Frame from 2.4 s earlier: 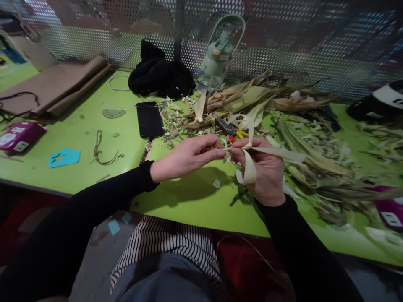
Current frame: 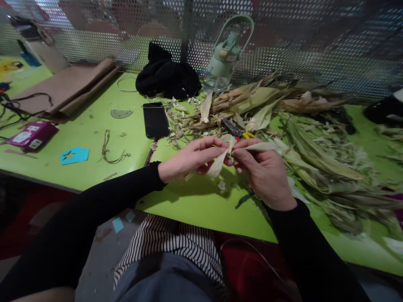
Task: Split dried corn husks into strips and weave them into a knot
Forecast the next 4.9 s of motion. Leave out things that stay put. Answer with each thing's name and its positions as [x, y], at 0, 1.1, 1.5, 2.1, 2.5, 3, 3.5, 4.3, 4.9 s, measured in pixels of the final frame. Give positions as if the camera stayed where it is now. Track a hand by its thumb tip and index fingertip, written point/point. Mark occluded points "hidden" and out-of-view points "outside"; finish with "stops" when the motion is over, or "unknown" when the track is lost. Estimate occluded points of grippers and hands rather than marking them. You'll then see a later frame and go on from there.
knotted pale corn husk strips: [229, 151] [232, 147] [231, 147] [228, 154] [221, 148] [219, 149] [220, 148] [223, 149] [223, 151]
left hand: [231, 150]/[227, 152] [230, 151]/[226, 155] [227, 145]/[225, 146] [228, 154]/[229, 154] [221, 148]/[218, 151] [218, 145]/[218, 148] [217, 142]/[212, 149] [224, 151]/[222, 150] [226, 153]/[225, 152]
right hand: [233, 148]/[232, 148] [234, 143]/[229, 146] [241, 141]/[235, 148] [242, 140]/[233, 145] [226, 149]/[220, 149] [224, 153]/[226, 152] [232, 150]/[234, 151] [219, 156]/[222, 165] [218, 161]/[220, 171]

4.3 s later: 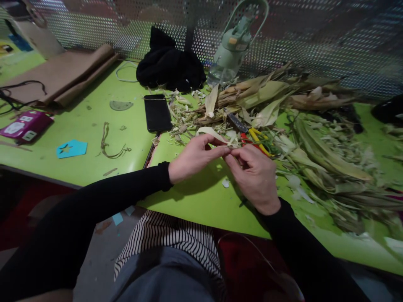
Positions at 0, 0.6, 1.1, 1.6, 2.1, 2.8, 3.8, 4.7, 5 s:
knotted pale corn husk strips: [229, 146] [230, 148] [230, 144] [227, 147] [229, 147] [235, 146] [241, 161] [234, 154] [235, 155]
left hand: [231, 148]/[228, 147] [232, 150]/[232, 149] [232, 143]/[228, 145] [227, 139]/[223, 145] [231, 142]/[227, 147] [237, 148]/[235, 152] [238, 167]/[241, 169] [235, 150]/[233, 153] [238, 151]/[237, 155]
right hand: [225, 152]/[228, 162] [223, 158]/[225, 169] [230, 151]/[231, 150] [230, 148]/[225, 155] [233, 146]/[232, 153] [221, 158]/[217, 160] [242, 148]/[238, 149] [247, 144]/[235, 145] unknown

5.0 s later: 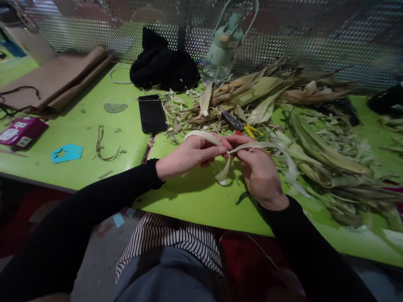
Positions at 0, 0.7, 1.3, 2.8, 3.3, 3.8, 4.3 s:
knotted pale corn husk strips: [229, 153] [233, 153] [231, 151] [225, 153] [224, 158] [227, 161] [228, 162]
left hand: [232, 148]/[231, 153] [245, 157]/[231, 152] [241, 156]/[226, 149] [226, 155]/[225, 155] [223, 161]/[222, 163] [228, 166]/[223, 168] [233, 169]/[225, 171]

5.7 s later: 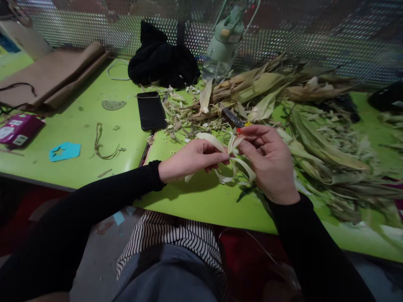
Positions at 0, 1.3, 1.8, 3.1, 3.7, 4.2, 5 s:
knotted pale corn husk strips: [230, 154] [232, 161] [225, 147] [229, 149] [233, 155] [235, 156] [222, 142]
left hand: [232, 156]/[229, 162] [242, 165]/[230, 170] [224, 142]/[220, 146] [226, 148]/[224, 149] [231, 159]/[229, 160] [232, 162]/[231, 163] [219, 136]/[220, 138]
right hand: [235, 141]/[240, 129] [231, 141]/[227, 141] [226, 145]/[223, 142] [229, 143]/[229, 141] [229, 143]/[231, 145] [231, 141]/[232, 144] [233, 139]/[232, 144]

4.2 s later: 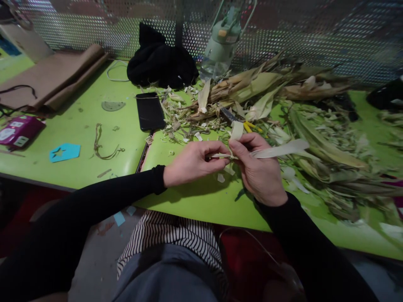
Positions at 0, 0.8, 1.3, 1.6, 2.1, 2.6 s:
knotted pale corn husk strips: [233, 155] [220, 141] [214, 133] [214, 136] [214, 134] [216, 138]
left hand: [229, 161]/[228, 162] [217, 135]/[218, 137] [215, 127]/[214, 127] [218, 130]/[217, 130] [218, 132]/[215, 132] [221, 131]/[218, 134]
right hand: [228, 141]/[230, 143] [230, 138]/[230, 144] [205, 157]/[206, 160] [206, 156]/[207, 159] [210, 149]/[208, 155] [207, 152]/[207, 159]

